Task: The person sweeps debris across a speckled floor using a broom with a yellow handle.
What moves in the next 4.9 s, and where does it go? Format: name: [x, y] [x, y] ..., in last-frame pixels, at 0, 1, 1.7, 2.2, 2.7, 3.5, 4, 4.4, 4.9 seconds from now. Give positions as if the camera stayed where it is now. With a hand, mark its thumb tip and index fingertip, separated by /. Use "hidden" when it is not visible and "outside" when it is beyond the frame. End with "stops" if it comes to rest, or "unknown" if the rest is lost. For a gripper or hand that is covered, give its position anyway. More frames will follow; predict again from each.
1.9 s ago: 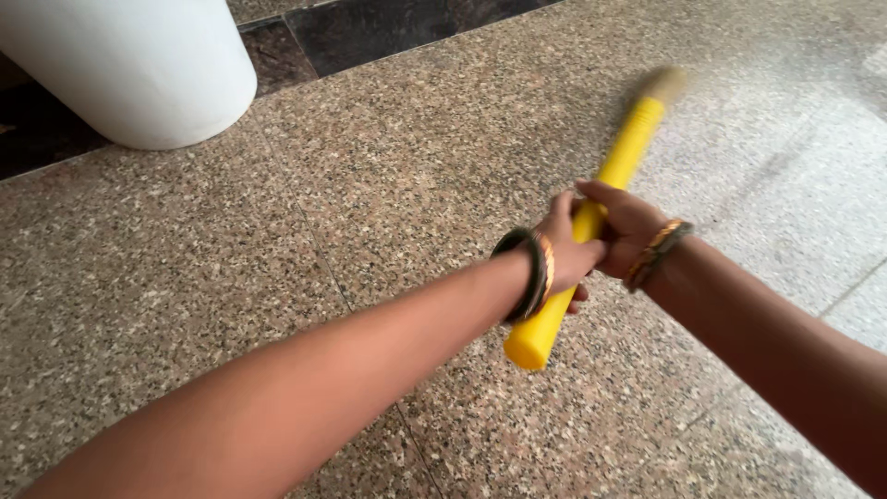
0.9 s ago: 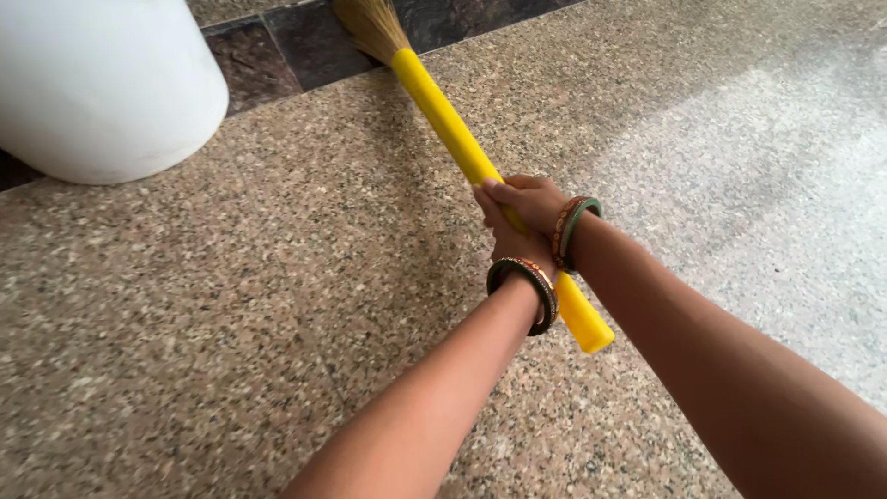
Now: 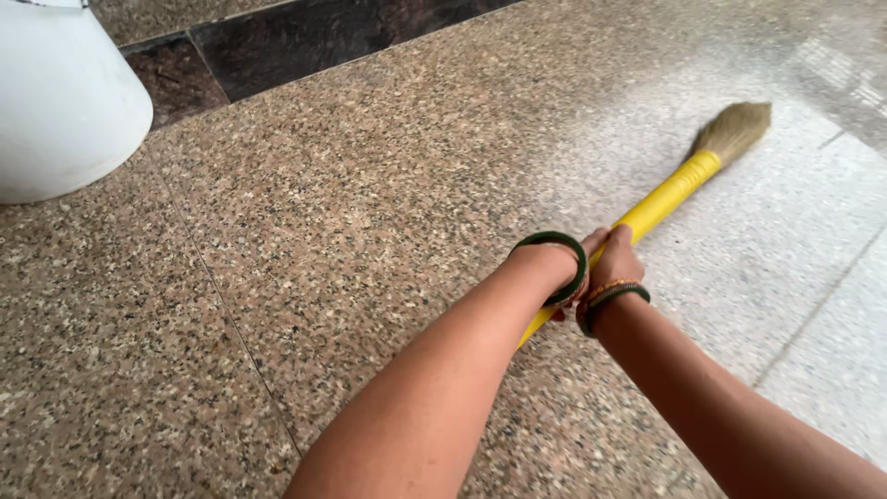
broom with yellow handle: [656, 207] [746, 223] [775, 201] [883, 297] [707, 203] [474, 309] [686, 349] [740, 315] [556, 342]
left hand: [607, 230]/[570, 286] [657, 306]/[635, 245] [729, 242]/[703, 258] [778, 366]/[785, 316] [716, 366]/[663, 278] [520, 331]/[483, 340] [746, 406]/[659, 383] [818, 381]/[727, 359] [627, 358]/[588, 364]
right hand: [622, 225]/[600, 249] [666, 238]/[644, 258] [723, 231]/[706, 248] [773, 296]/[756, 308] [654, 248]/[654, 261] [544, 439]/[550, 429] outside [809, 490]/[826, 495] [685, 447]/[712, 441]

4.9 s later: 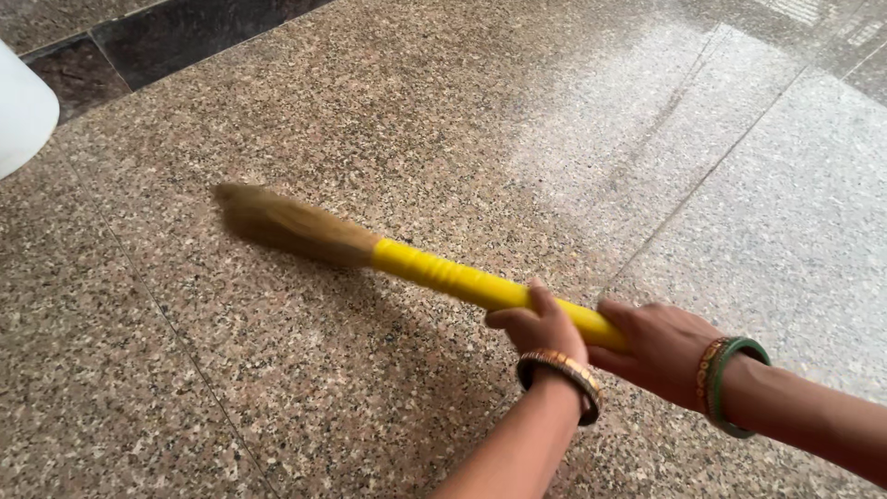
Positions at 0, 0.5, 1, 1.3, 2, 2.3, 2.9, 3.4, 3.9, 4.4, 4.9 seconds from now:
broom with yellow handle: [471, 286] [700, 275] [560, 271] [353, 236] [422, 193] [412, 192] [327, 254] [476, 215] [324, 136] [285, 188] [443, 176]
left hand: [530, 289]/[505, 302] [774, 320]/[688, 316] [652, 290]/[587, 305] [429, 228]/[408, 257] [490, 211]/[479, 232] [482, 200]/[468, 221] [409, 250]/[403, 270] [536, 258]/[514, 267] [370, 143]/[362, 162] [362, 243]/[327, 243] [467, 238]/[433, 213]
right hand: [581, 355]/[606, 348] [806, 404]/[829, 415] [699, 371]/[715, 358] [459, 301]/[481, 290] [482, 271]/[506, 285] [476, 273]/[505, 284] [402, 316]/[435, 318] [506, 308]/[527, 326] [423, 295]/[432, 305] [361, 288]/[365, 315] [436, 262]/[426, 291]

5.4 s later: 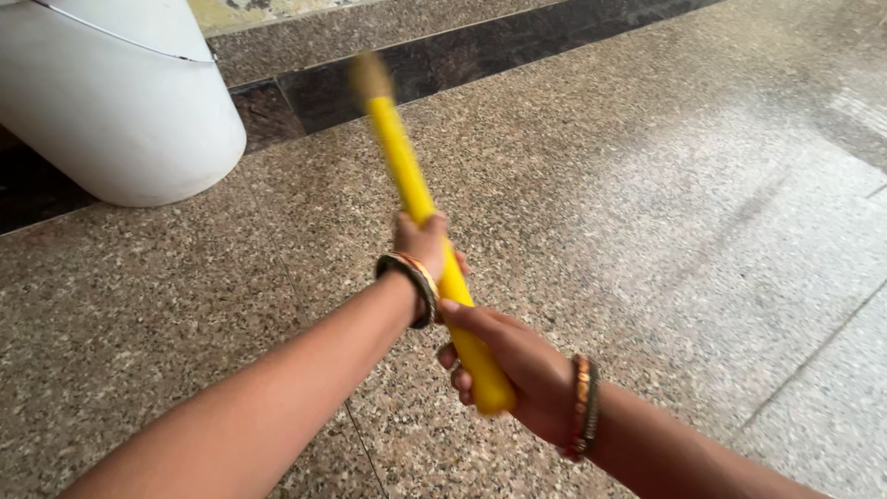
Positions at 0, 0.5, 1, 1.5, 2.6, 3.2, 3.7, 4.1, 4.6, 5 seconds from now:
broom with yellow handle: [409, 180] [351, 191] [494, 157] [612, 198] [450, 211] [620, 266] [671, 270] [526, 217] [584, 275] [667, 295]
left hand: [438, 216]/[434, 220] [432, 234]/[381, 233] [525, 229]/[480, 190] [610, 276]/[576, 218] [475, 279]/[504, 321] [570, 327]/[566, 381] [584, 354]/[560, 398] [487, 343]/[500, 372] [532, 352]/[540, 401] [580, 367]/[571, 408]
right hand: [449, 306]/[441, 327] [451, 276]/[442, 274] [532, 246]/[522, 253] [615, 286]/[600, 299] [442, 257]/[444, 278] [572, 295]/[566, 312] [588, 308]/[601, 318] [489, 308]/[510, 296] [533, 320]/[556, 321] [594, 327]/[611, 336]

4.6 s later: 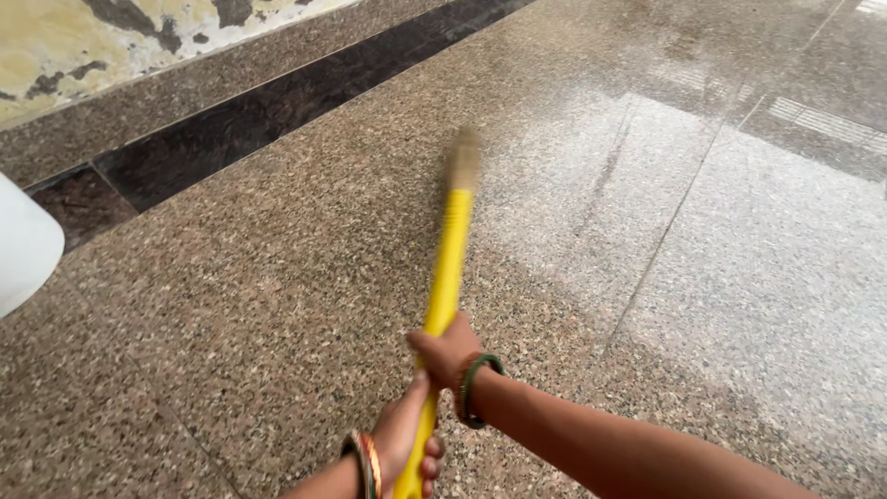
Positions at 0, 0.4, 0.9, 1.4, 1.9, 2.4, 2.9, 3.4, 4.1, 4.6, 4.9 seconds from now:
broom with yellow handle: [446, 284] [514, 283] [395, 258] [441, 254] [521, 255] [438, 251] [417, 303] [393, 275] [208, 288] [380, 186] [478, 193]
left hand: [418, 372]/[438, 416] [456, 374]/[460, 413] [386, 369]/[405, 410] [420, 351]/[436, 386] [480, 339]/[486, 378] [420, 377]/[437, 418] [399, 412]/[414, 457] [379, 400]/[399, 448] [269, 347]/[314, 353] [387, 236]/[411, 258] [462, 246]/[485, 284]
right hand: [411, 342]/[436, 333] [466, 329]/[486, 332] [376, 327]/[393, 318] [413, 313]/[438, 301] [481, 302]/[511, 295] [404, 331]/[432, 302] [389, 380]/[410, 361] [363, 353]/[394, 326] [280, 349]/[271, 366] [401, 238]/[392, 249] [474, 247]/[471, 266]

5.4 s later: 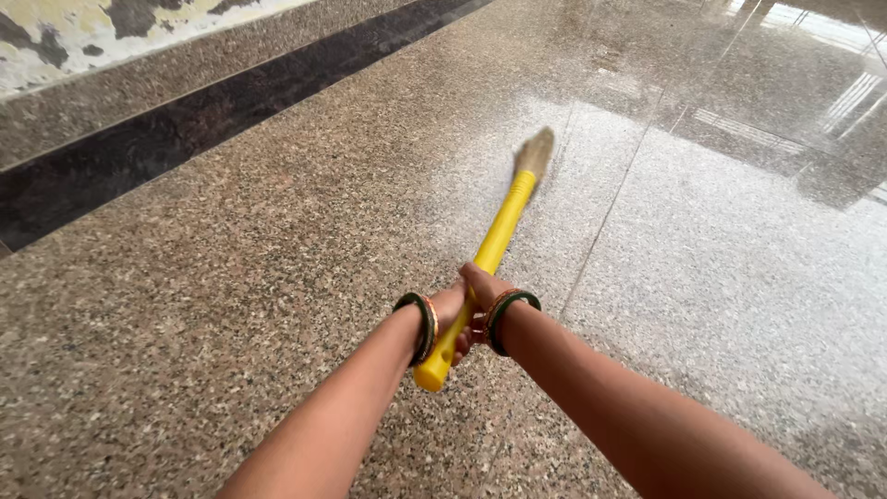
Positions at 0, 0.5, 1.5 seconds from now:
broom with yellow handle: [498, 236] [499, 241] [153, 319]
left hand: [465, 273]/[483, 321] [458, 293]/[457, 335] [254, 373]/[304, 362]
right hand: [464, 265]/[464, 292] [444, 287]/[444, 293] [227, 386]/[233, 366]

